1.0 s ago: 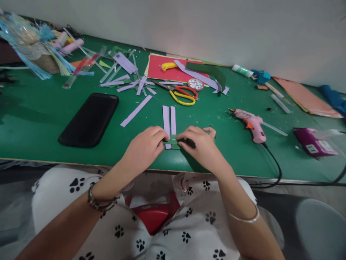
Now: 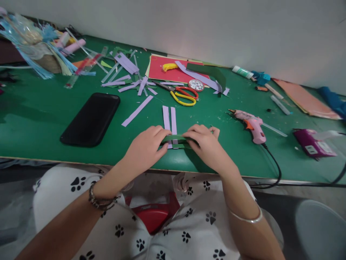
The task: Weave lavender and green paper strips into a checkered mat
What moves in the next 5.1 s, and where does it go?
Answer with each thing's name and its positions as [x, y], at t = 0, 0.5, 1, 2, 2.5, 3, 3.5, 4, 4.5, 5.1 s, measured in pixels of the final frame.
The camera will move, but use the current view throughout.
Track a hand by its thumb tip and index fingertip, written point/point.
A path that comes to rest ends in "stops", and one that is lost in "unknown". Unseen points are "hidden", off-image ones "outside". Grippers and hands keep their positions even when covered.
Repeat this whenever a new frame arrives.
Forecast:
green paper strip: [175, 137] [175, 136] [175, 134] [176, 138] [179, 140] [182, 138] [183, 132] [184, 131] stops
left hand: [166, 143]/[170, 137] [167, 143]/[171, 137] [167, 142]/[169, 136] [174, 146]/[168, 140] [173, 146]/[169, 139] [173, 141]/[165, 141] [166, 138]/[164, 139] [166, 136]/[160, 143] [166, 135]/[162, 136] [171, 135]/[164, 135]
right hand: [188, 138]/[181, 141] [187, 135]/[180, 140] [185, 133]/[179, 139] [190, 139]/[180, 137] [191, 145]/[185, 139] [194, 139]/[188, 138] [191, 137]/[184, 125] [191, 136]/[181, 125] [192, 134]/[183, 125] [188, 135]/[179, 125]

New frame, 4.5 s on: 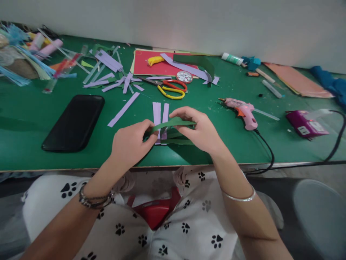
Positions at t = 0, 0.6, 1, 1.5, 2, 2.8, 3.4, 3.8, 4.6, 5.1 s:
green paper strip: [173, 123] [171, 123] [171, 123] [169, 124] [168, 122] [169, 121] [163, 111] [160, 114] [170, 123] [162, 118]
left hand: [154, 131]/[151, 133] [160, 130]/[153, 131] [154, 130]/[153, 128] [152, 127]/[151, 126] [150, 127]/[150, 125] [150, 126]/[149, 127] [150, 123]/[149, 131] [151, 125]/[149, 129] [166, 137]/[157, 126] [163, 139]/[154, 137]
right hand: [179, 127]/[169, 118] [176, 128]/[165, 119] [179, 129]/[169, 118] [181, 129]/[174, 120] [184, 128]/[177, 123] [187, 123]/[184, 120] [192, 120]/[190, 115] [171, 103]/[166, 101] [186, 116]/[182, 112] [171, 112]/[164, 113]

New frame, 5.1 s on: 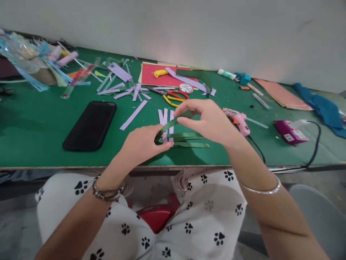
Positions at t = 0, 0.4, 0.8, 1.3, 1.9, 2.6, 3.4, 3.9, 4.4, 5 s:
green paper strip: [171, 123] [168, 129] [169, 132] [170, 135] [170, 136] [168, 136] [170, 136] stops
left hand: [171, 142]/[162, 140] [169, 126]/[167, 133] [163, 132]/[160, 137] [161, 135]/[155, 141] [164, 138]/[167, 140] [162, 139]/[166, 143] [164, 141]/[166, 142] [167, 140]/[167, 142] [167, 142]/[168, 143] [167, 143]/[168, 143]
right hand: [181, 119]/[174, 120] [170, 128]/[168, 127] [179, 127]/[177, 127] [178, 133]/[175, 136] [177, 140]/[173, 141] [173, 141]/[167, 143] [173, 143]/[175, 149] [174, 143]/[176, 146] [176, 142]/[177, 141] [177, 138]/[177, 141]

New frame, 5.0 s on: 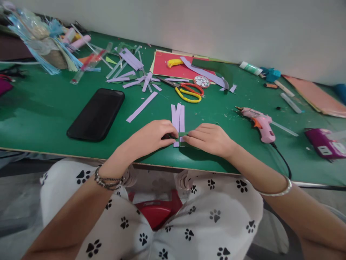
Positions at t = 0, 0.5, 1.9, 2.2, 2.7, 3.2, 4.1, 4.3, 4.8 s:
green paper strip: [182, 134] [182, 134] [186, 135] [186, 135] [187, 135] [186, 136] [187, 135] stops
left hand: [176, 141]/[177, 141] [177, 140]/[176, 141] [179, 140]/[180, 143] [182, 142]/[179, 144] [184, 142]/[185, 143] [181, 138]/[189, 137] [181, 136]/[184, 134] [182, 138]/[186, 137] [181, 138]/[186, 139]
right hand: [188, 138]/[187, 141] [187, 139]/[189, 142] [190, 143]/[189, 145] stops

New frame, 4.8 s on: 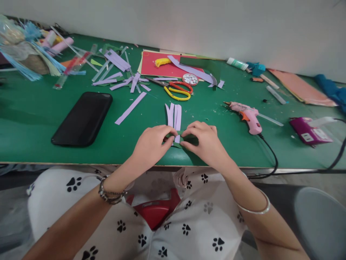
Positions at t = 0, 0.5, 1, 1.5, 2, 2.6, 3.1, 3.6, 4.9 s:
green paper strip: [179, 133] [179, 132] [179, 132] [180, 131] [186, 131] [192, 130] stops
left hand: [172, 136]/[176, 137] [173, 138]/[176, 137] [175, 141]/[176, 137] [174, 141]/[175, 135] [174, 141]/[175, 134] [182, 150]/[188, 137] [183, 157]/[190, 140] [183, 155]/[185, 139] [176, 142]/[180, 129]
right hand: [181, 141]/[181, 139] [182, 138]/[182, 142] [183, 141]/[181, 141] [186, 137]/[184, 142] [207, 137]/[204, 141] [207, 138]/[203, 141] [195, 133]/[198, 129] [197, 136]/[194, 131] [207, 138]/[203, 136]

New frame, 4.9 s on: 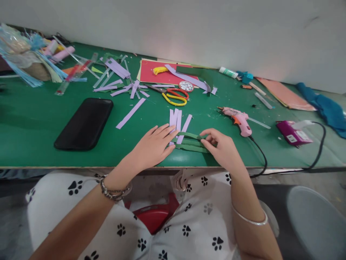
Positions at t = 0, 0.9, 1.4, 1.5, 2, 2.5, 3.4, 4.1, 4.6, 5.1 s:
green paper strip: [189, 135] [187, 134] [187, 134] [186, 133] [184, 130] [184, 129] [179, 130] [182, 132] [183, 132] [188, 132]
lavender and green paper strip weave: [178, 131] [178, 130] [177, 130] [176, 130] [176, 128] [177, 126] [173, 124] stops
left hand: [174, 144]/[178, 132] [174, 149]/[177, 135] [169, 166]/[172, 144] [169, 165]/[172, 144] [171, 144]/[166, 141] [165, 138]/[162, 137] [163, 135]/[159, 133] [170, 149]/[171, 135] [171, 157]/[169, 139] [170, 156]/[168, 138]
right hand: [203, 140]/[200, 139] [180, 148]/[176, 145] [178, 147]/[174, 139] [179, 147]/[173, 139] [179, 145]/[179, 141] [184, 137]/[180, 128] [176, 130]/[174, 129] [180, 133]/[175, 133] [181, 134]/[173, 128] [192, 118]/[178, 114]

